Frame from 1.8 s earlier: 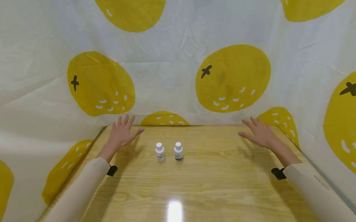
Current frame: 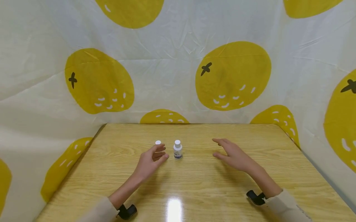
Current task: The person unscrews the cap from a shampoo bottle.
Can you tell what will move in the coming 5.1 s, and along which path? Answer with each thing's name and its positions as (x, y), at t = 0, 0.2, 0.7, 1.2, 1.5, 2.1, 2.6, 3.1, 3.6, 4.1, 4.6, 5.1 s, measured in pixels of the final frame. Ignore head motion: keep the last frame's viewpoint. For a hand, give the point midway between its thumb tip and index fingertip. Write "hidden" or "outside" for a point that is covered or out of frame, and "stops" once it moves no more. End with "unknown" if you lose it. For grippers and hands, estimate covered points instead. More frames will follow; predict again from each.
small white shampoo bottle with screw cap: (177, 150) (177, 150) (177, 150) (178, 149) (179, 150) (183, 150) (185, 151) (186, 154) stops
left hand: (170, 151) (174, 151) (180, 149) (183, 150) (184, 151) (189, 151) (192, 152) (194, 155) (193, 155) (194, 156) (195, 159) (196, 160)
right hand: (217, 147) (215, 148) (209, 147) (204, 147) (203, 147) (197, 145) (193, 145) (193, 148) (194, 152) stops

